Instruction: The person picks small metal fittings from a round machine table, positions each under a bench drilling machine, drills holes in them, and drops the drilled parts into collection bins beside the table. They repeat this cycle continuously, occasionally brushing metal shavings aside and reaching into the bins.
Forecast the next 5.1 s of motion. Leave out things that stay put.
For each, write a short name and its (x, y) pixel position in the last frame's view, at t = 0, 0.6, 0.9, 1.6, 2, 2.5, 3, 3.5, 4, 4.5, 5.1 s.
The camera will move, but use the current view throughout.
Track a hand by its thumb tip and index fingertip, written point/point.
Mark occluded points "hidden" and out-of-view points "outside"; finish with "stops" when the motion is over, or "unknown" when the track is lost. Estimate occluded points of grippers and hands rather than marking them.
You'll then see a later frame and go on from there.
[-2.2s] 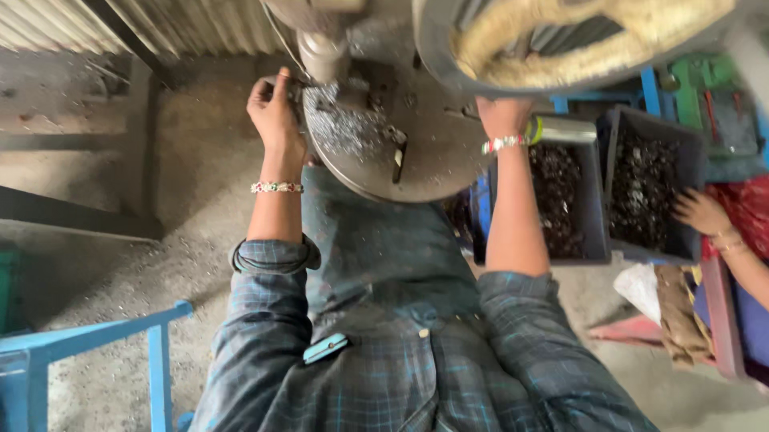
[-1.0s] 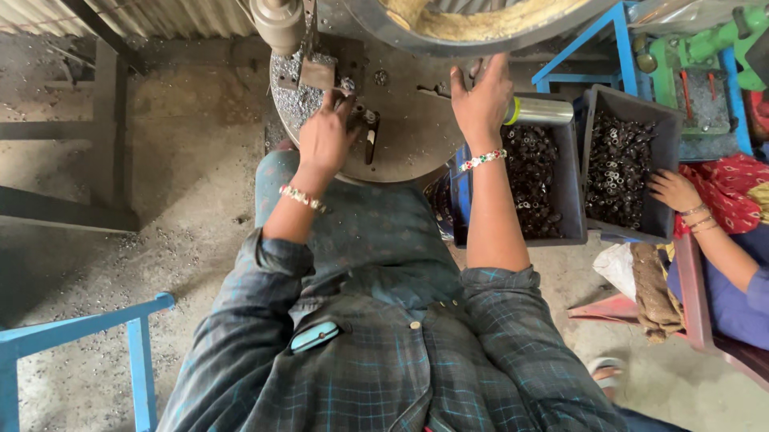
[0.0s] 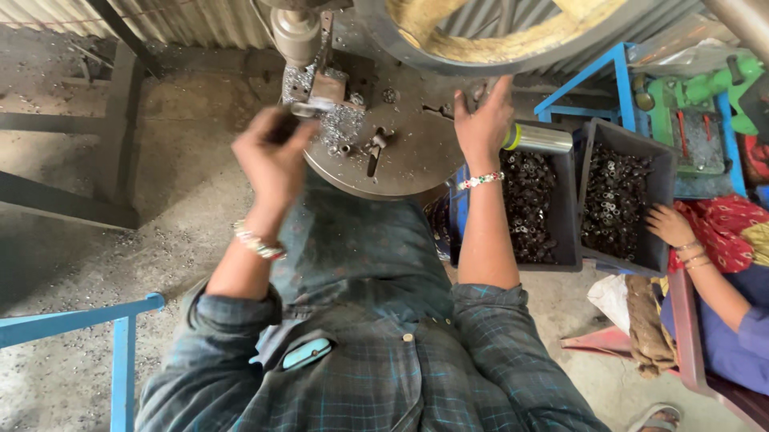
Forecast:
large yellow-spoked handwheel: (499, 14) (547, 19) (556, 14) (581, 41) (591, 60) (588, 44) (538, 16) (547, 6) (556, 29) (563, 8) (581, 24)
small dark metal fitting: (308, 109) (276, 72) (273, 69) (283, 79) (281, 72) (276, 63) (272, 76) (287, 82) (282, 81) (280, 75) (290, 81)
left hand: (314, 120)/(301, 108) (284, 81)/(271, 58) (285, 81)/(274, 56) (279, 79)/(289, 73) (282, 75)/(284, 70) (290, 68)/(292, 66) (249, 53)/(255, 70) (302, 80)/(303, 83) (263, 64)/(273, 79) (269, 60)/(264, 76) (287, 61)/(289, 75)
right hand: (458, 92)/(513, 62) (462, 97)/(493, 87) (463, 102)/(486, 92) (464, 84)/(483, 65) (459, 38)/(484, 15) (466, 7)/outside (460, 107)/(511, 77) (460, 101)/(499, 85) (462, 113)/(480, 99) (462, 105)/(490, 97) (452, 81)/(479, 66)

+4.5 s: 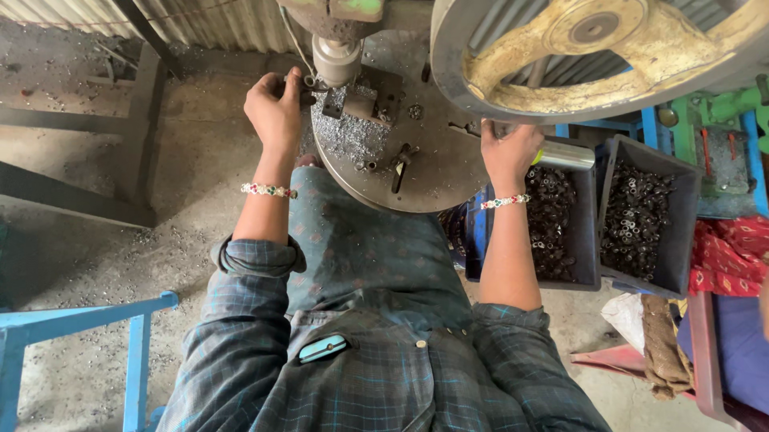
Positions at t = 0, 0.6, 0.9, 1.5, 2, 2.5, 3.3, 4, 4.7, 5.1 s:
large yellow-spoked handwheel: (594, 28) (612, 45) (626, 78) (544, 57) (495, 43) (515, 41) (561, 17) (589, 36) (594, 69) (576, 32)
small dark metal fitting: (308, 88) (316, 93) (314, 93) (320, 139) (395, 179) stops
small dark metal fitting: (383, 115) (383, 115) (383, 115) (383, 115) (393, 108) (389, 125) (308, 86) stops
left hand: (296, 71)/(290, 86) (314, 73)/(315, 86) (315, 68)/(318, 82) (322, 136)/(325, 138) (400, 118)/(400, 110) (380, 121)/(379, 102) (314, 92)/(310, 72) (309, 80)/(313, 74) (312, 75)/(315, 76) (301, 67)/(302, 63)
right hand: (484, 120)/(514, 112) (476, 96)/(504, 82) (490, 31)/(521, 16) (487, 116)/(517, 112) (486, 103)/(512, 102) (488, 106)/(517, 98) (490, 104)/(513, 97) (486, 90)/(517, 72) (483, 43)/(529, 19) (480, 58)/(529, 30)

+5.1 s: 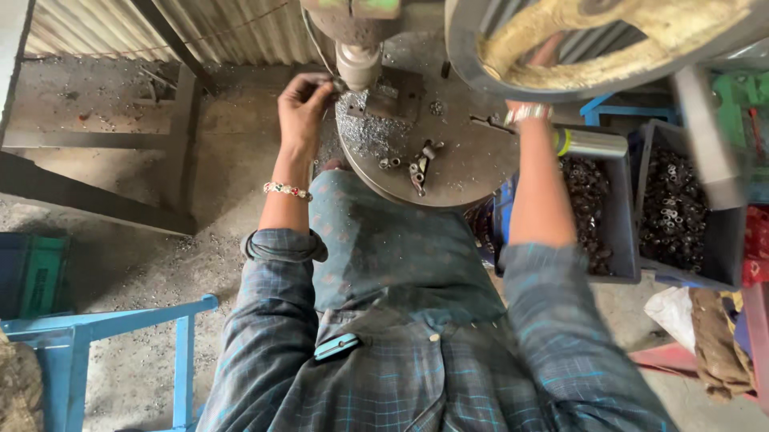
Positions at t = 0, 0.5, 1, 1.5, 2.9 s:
large yellow-spoked handwheel: (601, 14) (580, 14) (592, 11) (608, 26) (556, 43)
small dark metal fitting: (334, 86) (323, 87) (329, 94) (327, 103) (335, 134)
left hand: (325, 72)/(326, 69) (319, 71)/(317, 83) (317, 80)/(307, 91) (318, 90)/(323, 101) (341, 127)/(335, 128)
right hand: (501, 50)/(551, 18) (506, 113)/(569, 82) (505, 116)/(546, 100) (505, 118)/(520, 114) (509, 112)/(567, 83)

